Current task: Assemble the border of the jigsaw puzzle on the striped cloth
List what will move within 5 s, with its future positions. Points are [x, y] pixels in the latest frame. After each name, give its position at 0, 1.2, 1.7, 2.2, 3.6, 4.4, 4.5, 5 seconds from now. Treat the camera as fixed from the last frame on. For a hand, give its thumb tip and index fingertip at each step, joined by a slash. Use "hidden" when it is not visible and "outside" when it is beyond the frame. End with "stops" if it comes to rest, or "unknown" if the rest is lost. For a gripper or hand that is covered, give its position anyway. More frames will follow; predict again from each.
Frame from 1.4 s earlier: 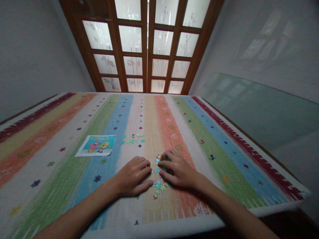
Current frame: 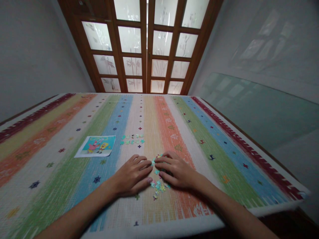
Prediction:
turquoise puzzle piece: [153, 163] [146, 160] [125, 151] [121, 150] stops
left hand: [152, 180]/[155, 172] [144, 176]/[148, 171] [133, 159]/[128, 156] [131, 155]/[123, 150] [148, 171]/[148, 168] [153, 185]/[159, 171] [153, 184]/[159, 172] [152, 181]/[158, 167]
right hand: [160, 173]/[154, 170] [154, 189]/[145, 177] [154, 191]/[146, 177] [155, 189]/[148, 178] [159, 171]/[156, 166] [164, 161]/[162, 159] [163, 162]/[161, 159] [162, 163]/[161, 162]

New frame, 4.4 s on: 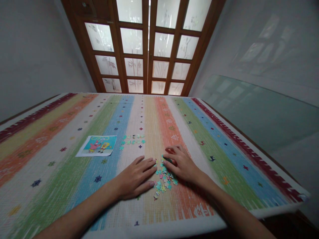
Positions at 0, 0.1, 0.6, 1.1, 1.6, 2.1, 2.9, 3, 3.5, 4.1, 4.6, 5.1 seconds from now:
turquoise puzzle piece: hidden hidden hidden [160, 155] [152, 158] [131, 150] [128, 149] stops
pale green puzzle piece: hidden hidden hidden hidden hidden hidden hidden hidden hidden [152, 159] [133, 149] [133, 148]
left hand: [154, 185]/[159, 171] [154, 184]/[159, 173] [152, 181]/[159, 167] [152, 180]/[158, 168] [153, 181]/[157, 166] [146, 162]/[138, 158] [145, 161]/[138, 154] [146, 164]/[142, 154] [153, 182]/[158, 169] [154, 180]/[158, 167] [145, 163]/[140, 156] [145, 162]/[140, 156]
right hand: [164, 162]/[162, 159] [164, 162]/[162, 160] [162, 164]/[161, 162] [161, 164]/[161, 161] [159, 169]/[156, 161] [161, 167]/[158, 163] [171, 159]/[165, 162] [171, 159]/[166, 163] [168, 162]/[162, 163] [165, 164]/[157, 163] [167, 162]/[160, 163] [171, 161]/[164, 164]

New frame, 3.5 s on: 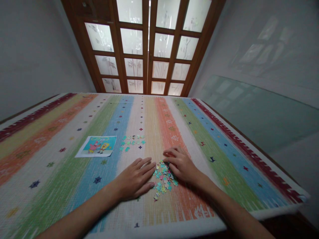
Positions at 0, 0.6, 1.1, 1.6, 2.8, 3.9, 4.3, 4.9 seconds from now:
pale green puzzle piece: hidden [152, 160] [133, 149] stops
turquoise patterned puzzle piece: hidden hidden hidden hidden [157, 160] [139, 147] stops
left hand: [153, 183]/[158, 170] [154, 181]/[158, 168] [145, 164]/[140, 157] [145, 163]/[140, 157] [155, 183]/[160, 169] [147, 166]/[143, 154] [149, 169]/[149, 158] [159, 192]/[167, 173]
right hand: [169, 162]/[162, 164] [166, 165]/[157, 164] [167, 163]/[160, 163] [171, 161]/[164, 165] [173, 166]/[158, 164] [171, 163]/[162, 165] [171, 165]/[164, 171] [170, 168]/[164, 174]

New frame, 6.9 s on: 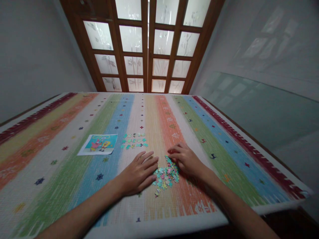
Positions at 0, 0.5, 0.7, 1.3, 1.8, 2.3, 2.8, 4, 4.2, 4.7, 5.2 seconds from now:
pale multicolored puzzle piece: hidden hidden hidden hidden hidden hidden hidden [134, 152] [128, 155] [122, 154] [120, 153]
left hand: [155, 177]/[158, 167] [155, 178]/[159, 166] [155, 178]/[160, 166] [155, 177]/[160, 169] [155, 180]/[162, 169] [156, 179]/[162, 167] [156, 178]/[160, 168] [142, 160]/[134, 163] [143, 163]/[134, 163] [141, 159]/[129, 161] [143, 160]/[136, 158]
right hand: [173, 157]/[167, 160] [172, 161]/[159, 158] [171, 159]/[162, 158] [172, 159]/[165, 161] [171, 161]/[160, 160] [171, 162]/[161, 166] [172, 161]/[164, 164] [169, 162]/[164, 166] stops

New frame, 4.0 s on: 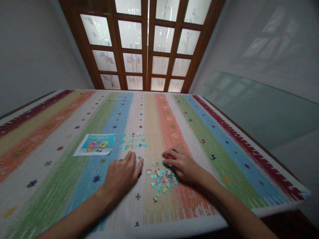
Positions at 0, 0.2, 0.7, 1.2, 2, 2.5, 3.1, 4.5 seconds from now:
pale multicolored puzzle piece: [133, 153] [126, 156] [120, 155] stops
light green patterned puzzle piece: hidden hidden hidden hidden hidden hidden [159, 172] [140, 156]
left hand: [141, 160]/[133, 164] [143, 164]/[133, 164] [140, 159]/[128, 162] [142, 161]/[135, 158] [154, 191]/[160, 182] [157, 190]/[161, 182] [157, 189]/[161, 178] [148, 169]/[142, 162]
right hand: [169, 163]/[164, 167] [169, 164]/[164, 167] [170, 164]/[164, 168] [169, 164]/[164, 168] [175, 168]/[169, 177] [171, 169]/[165, 176] [171, 168]/[165, 175] [169, 170]/[162, 177]

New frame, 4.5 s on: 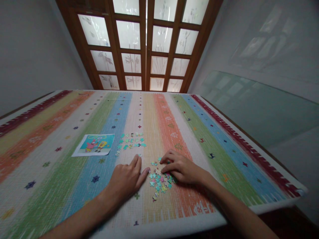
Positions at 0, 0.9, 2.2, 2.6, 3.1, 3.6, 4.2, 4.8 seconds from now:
light green patterned puzzle piece: [139, 155] [126, 153] [123, 154] stops
left hand: [147, 169]/[141, 162] [144, 164]/[135, 160] [152, 178]/[152, 172] [156, 189]/[160, 182] [155, 187]/[160, 175] [153, 181]/[157, 169] [152, 177]/[154, 170] [152, 178]/[154, 171]
right hand: [168, 169]/[161, 176] [167, 169]/[161, 176] [170, 163]/[163, 165] [171, 163]/[167, 167] [170, 164]/[166, 168] [166, 164]/[160, 164] [164, 171]/[156, 175] [164, 168]/[154, 167]

